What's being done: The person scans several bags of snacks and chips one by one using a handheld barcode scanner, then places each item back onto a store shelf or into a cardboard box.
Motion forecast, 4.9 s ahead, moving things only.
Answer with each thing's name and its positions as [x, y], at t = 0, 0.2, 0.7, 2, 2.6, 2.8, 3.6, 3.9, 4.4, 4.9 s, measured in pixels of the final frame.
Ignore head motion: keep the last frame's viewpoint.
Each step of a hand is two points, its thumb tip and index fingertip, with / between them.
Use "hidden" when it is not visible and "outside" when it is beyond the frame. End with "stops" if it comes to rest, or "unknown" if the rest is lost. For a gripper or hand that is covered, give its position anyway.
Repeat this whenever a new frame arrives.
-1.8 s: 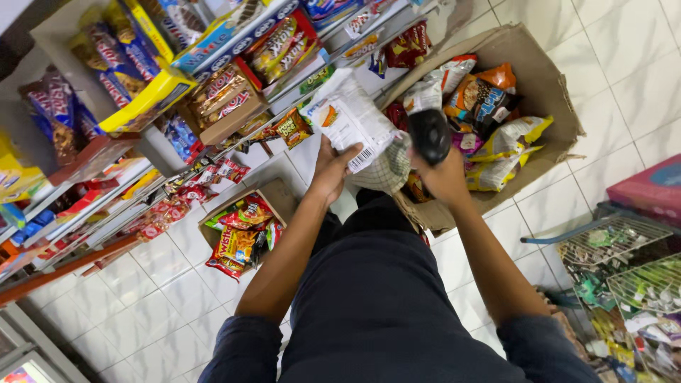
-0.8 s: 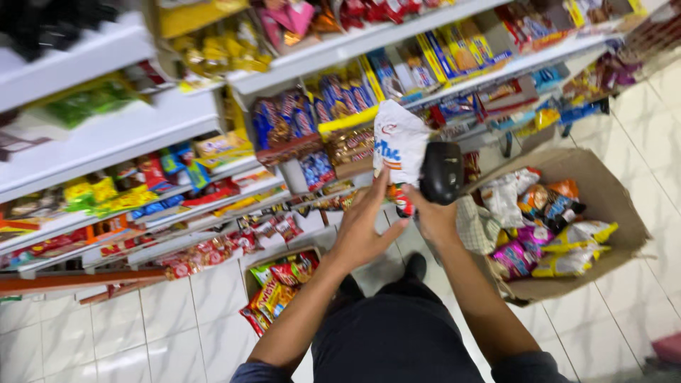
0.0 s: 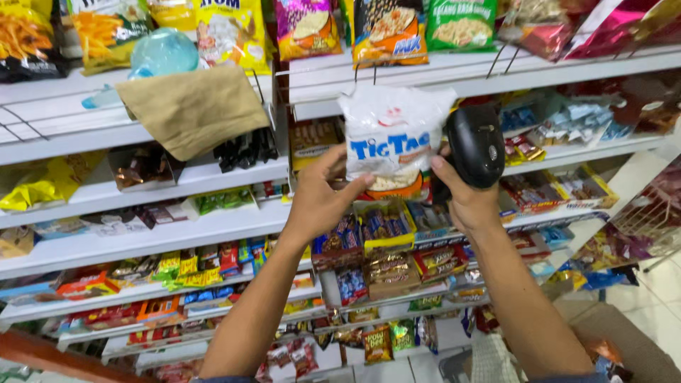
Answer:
black handheld barcode scanner: [475, 146] [485, 94] [474, 24] [492, 73] [524, 316] [542, 371] [534, 369] [531, 364] [544, 337] [513, 329]
white TicTac snack bag: [394, 141] [380, 38] [390, 3] [401, 30] hidden hidden hidden hidden hidden hidden
green and white checked cloth: [496, 360] [496, 360] [496, 360] [496, 360] [496, 360] [496, 360] [483, 348] [493, 343] [521, 295] [466, 320]
red-orange TicTac snack bag: hidden hidden hidden hidden hidden hidden [511, 363] [507, 362] [516, 331] [442, 328]
left hand: [372, 178]/[366, 144] [366, 93]/[349, 60] [380, 22]/outside [443, 85]/[436, 54] [501, 316]/[510, 299] [495, 365]/[505, 349] [467, 328]/[455, 319] [489, 336]/[477, 328] [549, 376]/[519, 323] [439, 327]/[433, 319]
right hand: [432, 162]/[446, 137] [442, 111]/[454, 90] [437, 51]/[445, 35] [456, 88]/[484, 64] [500, 318]/[506, 314] [521, 376]/[522, 374] [517, 372]/[525, 370] [515, 374]/[524, 363] [531, 351]/[533, 344] [496, 340]/[496, 328]

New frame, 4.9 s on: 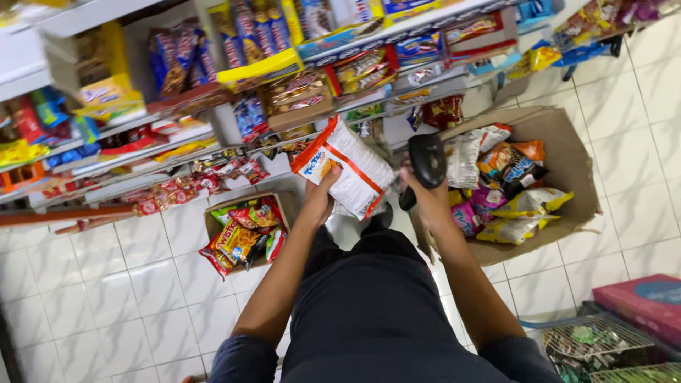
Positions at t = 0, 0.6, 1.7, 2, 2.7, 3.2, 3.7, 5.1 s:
black handheld barcode scanner: [427, 161] [368, 156] [266, 185] [296, 166] [306, 206] [401, 208] [430, 183] [308, 154]
green and white checked cloth: [375, 154] [328, 166] [239, 190] [259, 184] [268, 216] [342, 215] [392, 185] [362, 210]
red-orange TicTac snack bag: [344, 168] [258, 182] [210, 194] [227, 197] [252, 198] [305, 188] [329, 185] [221, 130]
left hand: [337, 170]/[337, 156] [253, 184]/[258, 170] [189, 191]/[214, 180] [218, 195]/[239, 181] [238, 189]/[271, 182] [293, 180]/[318, 185] [314, 176]/[325, 169] [206, 179]/[200, 156]
right hand: [404, 175]/[410, 159] [345, 180]/[350, 163] [259, 208]/[265, 188] [282, 194]/[286, 172] [283, 229]/[294, 197] [373, 216]/[385, 204] [418, 193]/[430, 185] [272, 171]/[286, 151]

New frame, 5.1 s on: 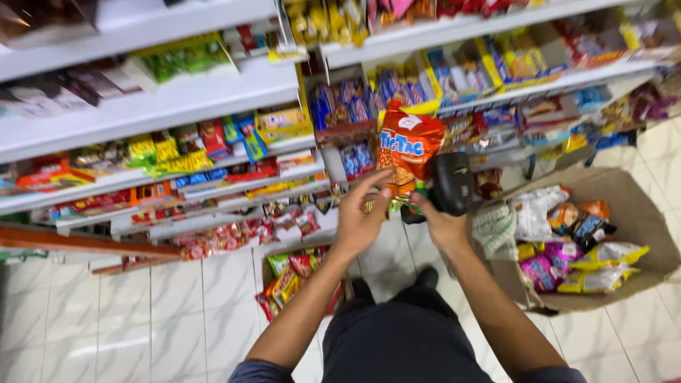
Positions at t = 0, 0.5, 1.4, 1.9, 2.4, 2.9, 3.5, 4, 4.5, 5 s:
black handheld barcode scanner: [451, 183] [569, 24] outside outside outside [662, 65] [529, 235] [516, 228] [568, 239] [500, 221]
green and white checked cloth: [494, 231] [494, 231] [494, 231] [494, 231] [494, 231] [494, 231] [489, 221] [483, 228] [493, 226] [468, 227]
red-orange TicTac snack bag: [406, 152] outside hidden outside outside hidden hidden hidden hidden hidden
white TicTac snack bag: [532, 217] [532, 217] [532, 217] [532, 217] [532, 217] [532, 217] [532, 217] [532, 217] [534, 210] [454, 221]
left hand: [387, 191]/[385, 171] [405, 94]/[416, 59] outside outside outside [604, 94]/[648, 45] [487, 239]/[496, 226] [493, 246]/[491, 233] [513, 220]/[498, 205] [455, 218]/[444, 212]
right hand: [412, 197]/[426, 180] [503, 66]/[503, 18] outside outside outside [599, 85]/[624, 50] [513, 237]/[511, 237] [502, 230]/[506, 228] [555, 243]/[552, 232] [489, 231]/[490, 229]

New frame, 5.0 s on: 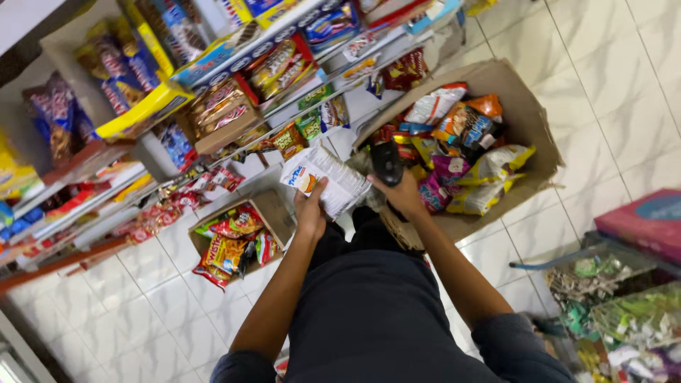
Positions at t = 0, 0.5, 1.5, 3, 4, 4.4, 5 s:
black handheld barcode scanner: [386, 163] [404, 148] [184, 229] [172, 218] [238, 207] [275, 213] [301, 244]
green and white checked cloth: [356, 176] [366, 169] [194, 194] [166, 190] [251, 245] [263, 229] [289, 250]
white TicTac snack bag: [326, 181] [305, 178] [178, 210] [171, 215] [212, 211] [217, 200] [235, 214]
left hand: [323, 180]/[318, 170] [291, 178]/[297, 172] [156, 222]/[176, 202] [154, 225]/[171, 208] [187, 200]/[211, 194] [188, 205]/[219, 197] [231, 227]/[228, 205]
right hand: [371, 181]/[378, 174] [377, 168]/[390, 154] [186, 236]/[172, 216] [166, 233]/[170, 210] [223, 230]/[231, 210] [251, 227]/[263, 208] [275, 249]/[289, 239]

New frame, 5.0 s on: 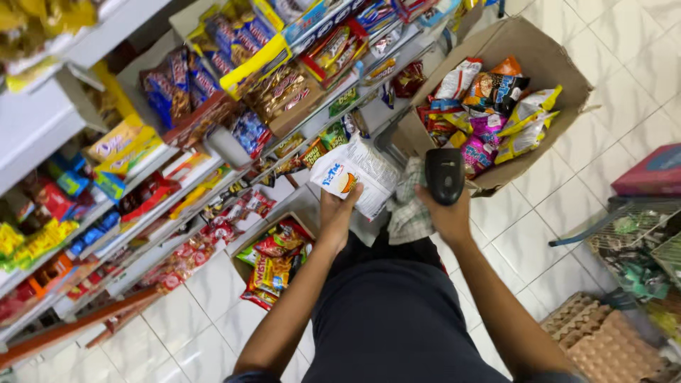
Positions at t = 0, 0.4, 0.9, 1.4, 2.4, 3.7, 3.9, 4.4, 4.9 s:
black handheld barcode scanner: [444, 176] [499, 124] [520, 103] [455, 114] [399, 141] outside outside outside outside
green and white checked cloth: [410, 204] [445, 153] [477, 134] [436, 131] [419, 129] stops
white TicTac snack bag: [354, 176] [360, 135] [440, 143] [414, 133] [346, 95] outside outside hidden hidden
left hand: [358, 185]/[344, 170] [343, 146]/[342, 133] [413, 139]/[427, 141] [394, 134]/[401, 138] [363, 121]/[345, 111] [228, 76]/[169, 32] [162, 73]/[84, 24] outside unknown
right hand: [417, 188]/[427, 177] [469, 141]/[478, 130] [492, 119]/[501, 106] [449, 128]/[452, 120] [397, 167]/[400, 152] [307, 42]/outside [260, 31]/outside outside unknown

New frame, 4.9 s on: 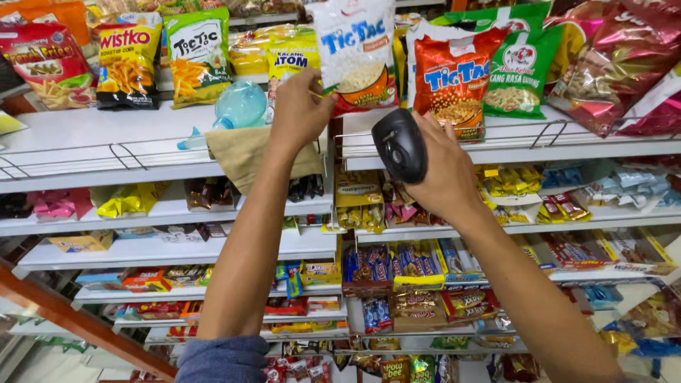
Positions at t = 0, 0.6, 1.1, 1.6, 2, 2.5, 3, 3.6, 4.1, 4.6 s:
black handheld barcode scanner: [400, 146] [402, 150] [399, 153] [402, 156] [423, 159] [568, 347] outside outside outside outside
white TicTac snack bag: [356, 51] [358, 65] [362, 65] [359, 67] [365, 68] hidden hidden hidden hidden hidden
left hand: [334, 95]/[322, 80] [333, 98]/[332, 92] [351, 90]/[348, 85] [384, 107]/[377, 99] [410, 110]/[407, 105] [534, 331]/[541, 311] outside outside outside outside
right hand: [399, 165]/[408, 113] [398, 167]/[406, 121] [394, 171]/[404, 123] [395, 173]/[406, 127] [419, 177]/[429, 130] [533, 345]/[543, 326] outside outside outside outside

